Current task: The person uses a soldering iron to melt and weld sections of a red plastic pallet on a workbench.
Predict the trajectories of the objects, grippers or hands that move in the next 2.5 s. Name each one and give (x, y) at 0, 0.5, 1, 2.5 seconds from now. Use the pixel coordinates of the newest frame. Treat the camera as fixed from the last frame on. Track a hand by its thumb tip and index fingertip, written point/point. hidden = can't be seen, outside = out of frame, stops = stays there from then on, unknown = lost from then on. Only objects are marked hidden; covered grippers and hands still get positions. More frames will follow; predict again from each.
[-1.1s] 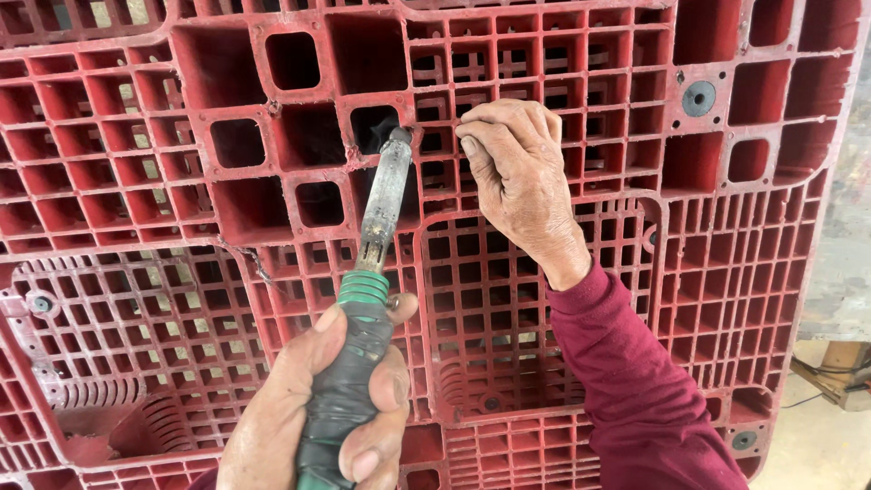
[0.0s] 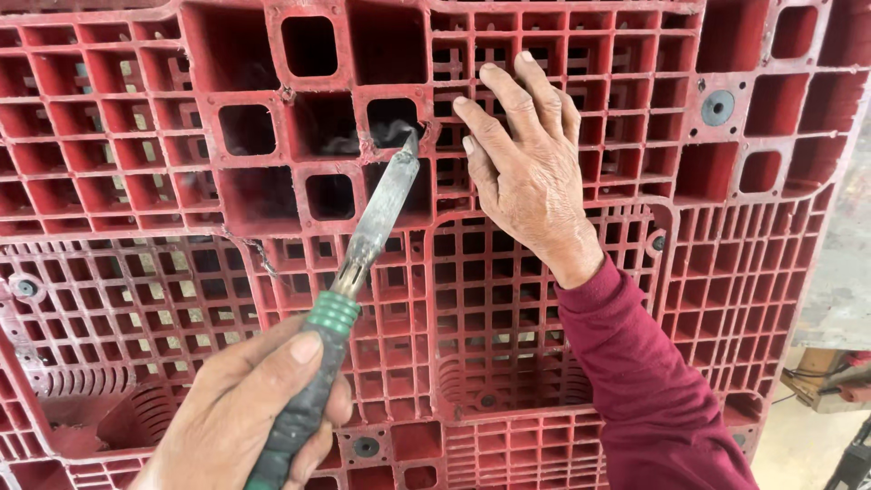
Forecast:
green-handled soldering iron: (331, 317) (339, 298) (375, 287) (397, 291)
left hand: (304, 339)/(337, 324) (296, 313)/(359, 336) (339, 302)/(415, 287) (373, 296)/(431, 289)

